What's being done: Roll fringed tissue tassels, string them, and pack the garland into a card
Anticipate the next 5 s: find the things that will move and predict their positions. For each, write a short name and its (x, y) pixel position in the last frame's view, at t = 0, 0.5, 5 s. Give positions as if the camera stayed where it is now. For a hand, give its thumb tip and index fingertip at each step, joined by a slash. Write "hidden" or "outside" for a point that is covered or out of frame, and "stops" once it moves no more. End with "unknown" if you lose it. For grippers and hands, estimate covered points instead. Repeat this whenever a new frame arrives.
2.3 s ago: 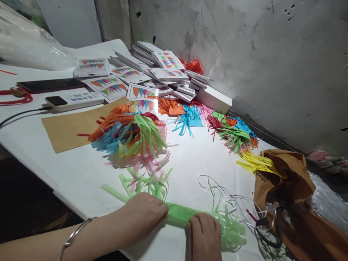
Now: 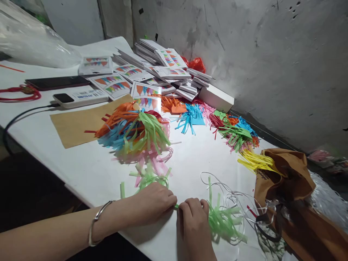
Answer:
green tissue tassel: (177, 207) (182, 208) (200, 241)
left hand: (168, 203)/(166, 210) (167, 197)/(167, 203) (203, 220)/(200, 210)
right hand: (185, 208)/(179, 215) (197, 212)/(192, 217) unknown

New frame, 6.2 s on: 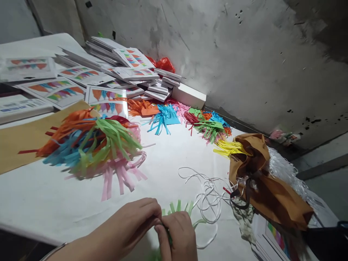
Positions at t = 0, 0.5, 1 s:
green tissue tassel: (171, 228) (154, 217) (113, 143)
left hand: (156, 213)/(153, 225) (140, 173)/(143, 173) (151, 138)/(149, 133)
right hand: (163, 227)/(158, 227) (192, 203)/(186, 197) (218, 180)/(213, 181)

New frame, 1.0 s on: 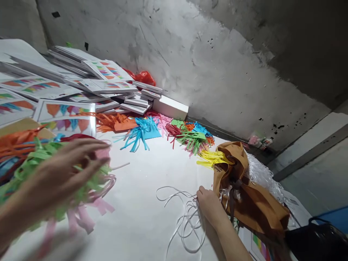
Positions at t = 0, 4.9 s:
green tissue tassel: (57, 178) (44, 259)
white string: (188, 217) (167, 210)
left hand: (116, 163)/(116, 156) (118, 218)/(116, 219)
right hand: (202, 197)/(198, 199) (117, 212)/(122, 218)

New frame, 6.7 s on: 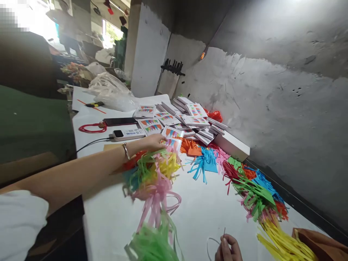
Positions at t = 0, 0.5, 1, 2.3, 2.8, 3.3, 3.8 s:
yellow tissue tassel: (166, 165) (168, 175) (170, 188) outside outside outside outside
thin metal needle: hidden hidden (220, 226) (236, 248) (226, 251) (220, 252) (222, 251)

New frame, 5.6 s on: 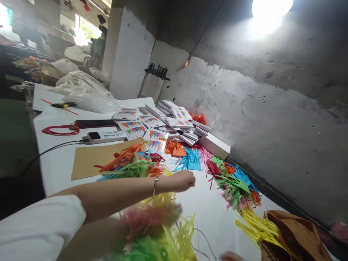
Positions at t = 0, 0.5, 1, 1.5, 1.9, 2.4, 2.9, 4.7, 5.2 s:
green tissue tassel: (144, 250) (187, 247) (226, 243) stops
yellow tissue tassel: (178, 239) (202, 249) outside stops
pink tissue tassel: (147, 217) (147, 217) (147, 217) (157, 254) (161, 251) (164, 250) (166, 249) outside outside
red tissue tassel: (155, 157) (155, 157) (155, 157) (155, 157) (155, 157) (155, 157) (155, 157) hidden (163, 162)
left hand: (194, 189)/(195, 188) (183, 171)/(183, 168) (187, 199)/(186, 194) (190, 242)/(184, 240) (190, 245)/(182, 243) (191, 244)/(182, 244) (191, 243)/(183, 247) (188, 164)/(188, 164) (188, 147)/(187, 150)

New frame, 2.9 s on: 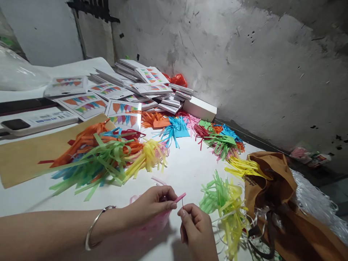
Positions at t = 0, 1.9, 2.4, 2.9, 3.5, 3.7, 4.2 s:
pink tissue tassel: (151, 221) (143, 242) stops
red tissue tassel: (130, 134) hidden (137, 138) (163, 217) (163, 221) stops
white string: (220, 231) hidden hidden (237, 216) (235, 219) stops
thin metal needle: (183, 203) hidden hidden (191, 198) stops
left hand: (181, 204)/(175, 207) (165, 133)/(166, 133) (155, 110)/(156, 116) (186, 202)/(186, 197) (181, 203)/(184, 199) stops

